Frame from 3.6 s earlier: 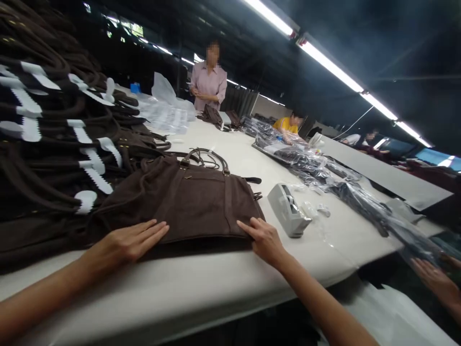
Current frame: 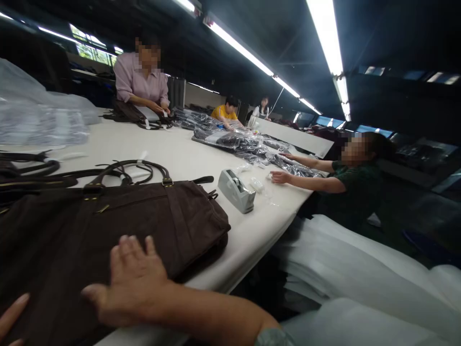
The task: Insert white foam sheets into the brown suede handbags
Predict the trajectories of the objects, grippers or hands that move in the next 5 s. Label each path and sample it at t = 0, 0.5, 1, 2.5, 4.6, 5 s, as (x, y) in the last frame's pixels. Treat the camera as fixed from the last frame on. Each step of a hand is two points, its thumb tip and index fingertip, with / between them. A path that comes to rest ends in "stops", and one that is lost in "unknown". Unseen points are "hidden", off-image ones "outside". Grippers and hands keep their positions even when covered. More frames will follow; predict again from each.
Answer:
brown suede handbag: (108, 245) (99, 248) (94, 253) (134, 215) (134, 221) (131, 228)
right hand: (86, 287)/(120, 246) (214, 223)/(222, 212) (209, 240)/(207, 238) (200, 192)/(192, 187) (175, 203)/(184, 207) (187, 208)/(187, 209)

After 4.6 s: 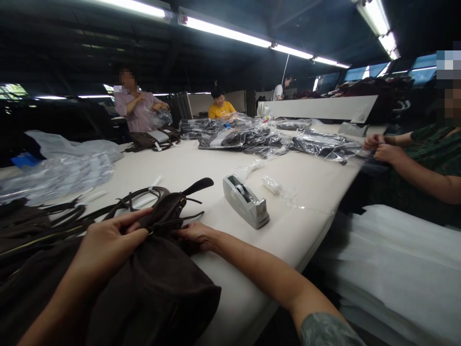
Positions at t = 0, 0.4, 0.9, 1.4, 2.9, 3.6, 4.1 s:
brown suede handbag: (101, 284) (100, 292) (111, 286) (110, 292) (112, 301) (95, 321) (91, 321)
left hand: (148, 231)/(150, 214) (151, 234)/(155, 216) (180, 232)/(179, 210) unknown
right hand: (168, 235)/(178, 238) (183, 237)/(185, 237) (197, 214)/(198, 221) (205, 223)/(205, 218) (221, 266)/(219, 258) (226, 287)/(230, 251) (233, 300)/(223, 277)

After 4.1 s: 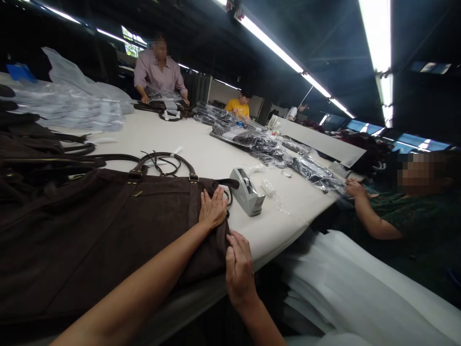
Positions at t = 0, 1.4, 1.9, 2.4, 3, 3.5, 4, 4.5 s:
brown suede handbag: (119, 235) (118, 247) (136, 245) (137, 246) (89, 242) (99, 239) (101, 237) (127, 245)
left hand: (227, 200)/(224, 189) (229, 189)/(226, 181) (213, 186)/(208, 180) outside/(7, 250) outside outside/(23, 291) outside/(2, 287) outside
right hand: (231, 252)/(225, 237) (205, 230)/(201, 219) (209, 245)/(206, 227) (210, 241)/(207, 229) (61, 201)/(40, 208) (70, 216)/(87, 208) (70, 205)/(89, 204) (79, 221)/(95, 207)

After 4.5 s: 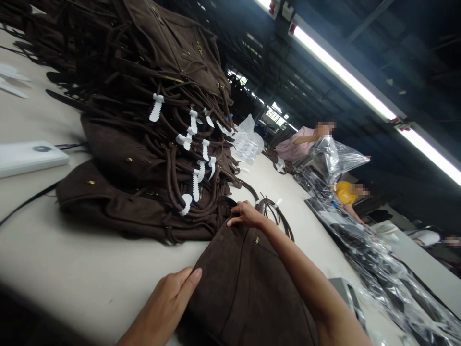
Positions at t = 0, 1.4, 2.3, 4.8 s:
brown suede handbag: (252, 288) (239, 293) (239, 289) (242, 295)
left hand: (202, 270)/(187, 295) (194, 240)/(186, 240) (203, 242)/(207, 246) unknown
right hand: (226, 226)/(233, 221) (237, 219)/(233, 219) (229, 218)/(235, 214) (311, 331)/(324, 297)

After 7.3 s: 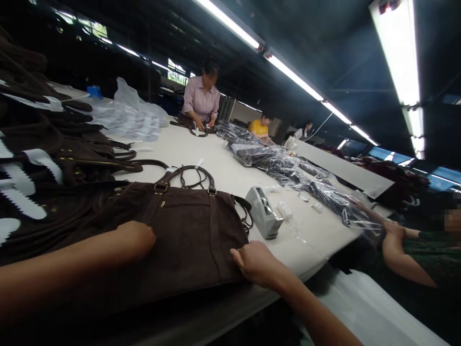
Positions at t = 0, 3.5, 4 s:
brown suede handbag: (158, 245) (189, 235) (189, 235)

